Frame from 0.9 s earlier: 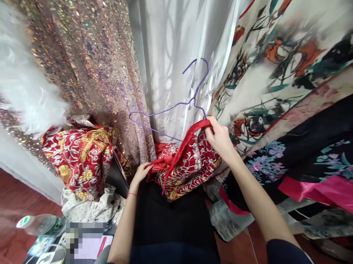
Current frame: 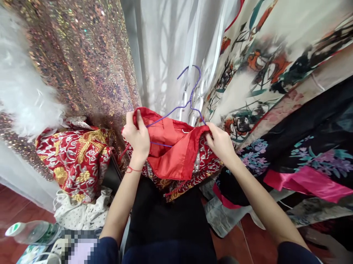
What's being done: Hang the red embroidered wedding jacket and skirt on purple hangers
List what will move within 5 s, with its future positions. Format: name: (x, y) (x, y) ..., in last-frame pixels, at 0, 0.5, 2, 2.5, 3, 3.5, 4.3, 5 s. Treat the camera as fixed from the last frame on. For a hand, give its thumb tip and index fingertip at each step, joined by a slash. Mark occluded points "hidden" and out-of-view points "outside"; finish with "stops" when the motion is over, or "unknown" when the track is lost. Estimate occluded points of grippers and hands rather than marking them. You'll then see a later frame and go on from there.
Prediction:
red embroidered skirt: (174, 155) (175, 154) (187, 151) (186, 150) (186, 150) (186, 150) (188, 151) (190, 150)
left hand: (136, 113)/(140, 118) (139, 126)/(131, 126) (159, 122)/(154, 125) (159, 125)/(152, 128) (159, 126)/(152, 130) (161, 126)/(154, 130) stops
right hand: (207, 131)/(202, 126) (196, 144)/(187, 137) (168, 146)/(165, 145) (153, 156)/(154, 158) (153, 158)/(154, 161) (156, 157)/(156, 161) (159, 157)/(159, 161) (158, 153)/(156, 158)

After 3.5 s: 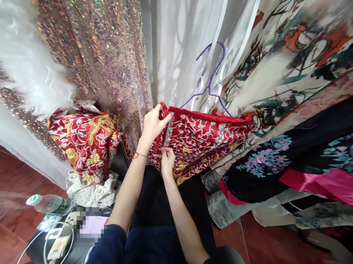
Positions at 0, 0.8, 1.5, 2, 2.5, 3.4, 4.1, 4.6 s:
left hand: (172, 112)/(164, 116) (173, 114)/(165, 118) (173, 110)/(165, 117) (173, 110)/(164, 116) (161, 143)/(161, 144) (163, 159)/(165, 154) (159, 160)/(162, 163) (156, 159)/(158, 158)
right hand: (163, 145)/(163, 149) (167, 146)/(167, 150) (166, 141)/(164, 146) (167, 128)/(166, 134) (163, 136)/(162, 140) (165, 145)/(167, 148) (163, 161)/(163, 164) (167, 160)/(166, 157)

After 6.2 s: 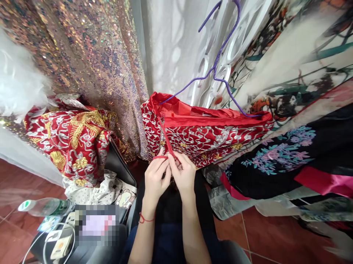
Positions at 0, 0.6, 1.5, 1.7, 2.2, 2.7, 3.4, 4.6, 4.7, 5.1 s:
left hand: (168, 168)/(174, 161) (162, 162)/(163, 155) (160, 158)/(165, 157) (164, 159)/(165, 157) (163, 160)/(162, 160) (159, 158)/(155, 151) (127, 133)/(129, 138) (161, 101)/(161, 105) (159, 101)/(158, 104) (154, 114)/(155, 116)
right hand: (170, 156)/(168, 153) (169, 159)/(166, 166) (166, 161)/(164, 165) (167, 162)/(166, 165) (167, 161)/(166, 163) (171, 163)/(169, 157) (209, 143)/(210, 144) (166, 106)/(164, 106) (169, 103)/(166, 106) (178, 99)/(175, 103)

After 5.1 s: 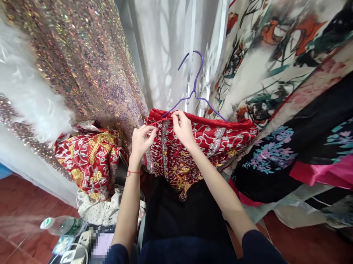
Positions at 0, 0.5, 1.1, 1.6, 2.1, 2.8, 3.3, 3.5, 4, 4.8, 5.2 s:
red embroidered skirt: (193, 148) (191, 150) (190, 152) (191, 152) (192, 153) (187, 144) stops
left hand: (154, 130)/(156, 131) (153, 123)/(154, 125) (162, 140)/(161, 139) (161, 134)/(159, 137) (150, 122)/(148, 123) (152, 119)/(159, 116) (145, 119)/(152, 117) (148, 119)/(150, 118) (134, 118)/(136, 116) (147, 115)/(148, 113) (155, 110)/(154, 111)
right hand: (172, 117)/(170, 120) (169, 124)/(163, 125) (162, 134)/(157, 135) (164, 132)/(161, 133) (180, 125)/(177, 126) (201, 126)/(195, 120) (223, 123)/(225, 118) (236, 125)/(233, 122) (245, 116)/(238, 113) (240, 104)/(238, 112) (218, 104)/(224, 113)

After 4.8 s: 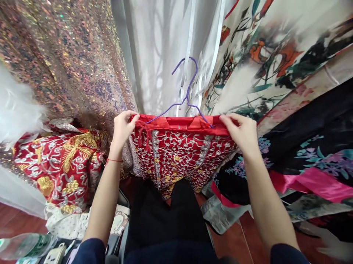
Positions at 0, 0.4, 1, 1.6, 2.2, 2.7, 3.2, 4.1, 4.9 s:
left hand: (138, 117)/(139, 115) (147, 113)/(146, 114) (195, 128)/(193, 133) (194, 125)/(191, 122) (205, 139)/(191, 147) (171, 120)/(162, 121) (151, 123)/(142, 132) (149, 124)/(146, 134) (146, 130)/(149, 131)
right hand: (230, 115)/(228, 122) (211, 113)/(216, 121) (203, 122)/(205, 132) (228, 98)/(226, 110) (199, 119)/(199, 122) (193, 137)/(200, 116) (203, 133)/(205, 135) (176, 140)/(182, 129) (167, 151)/(165, 151)

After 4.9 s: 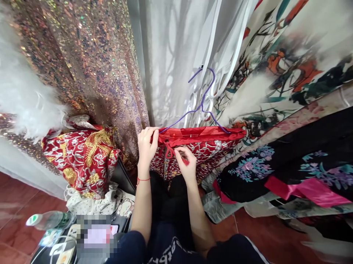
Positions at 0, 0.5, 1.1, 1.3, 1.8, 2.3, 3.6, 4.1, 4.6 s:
red embroidered skirt: (192, 154) (194, 152) (197, 150) (197, 149) (196, 148) stops
left hand: (157, 131)/(160, 132) (162, 140)/(154, 134) (165, 139)/(163, 136) (172, 142)/(173, 142) (170, 140)/(169, 139) (160, 130)/(165, 133) (152, 138)/(152, 140) (150, 128)/(149, 133) (152, 130)/(152, 135)
right hand: (176, 151)/(174, 152) (174, 153)/(170, 153) (173, 137)/(170, 132) (174, 135)/(170, 131) (171, 130)/(168, 128) (170, 130)/(165, 131) (177, 142)/(174, 138) (180, 138)/(178, 138) (183, 137)/(179, 138)

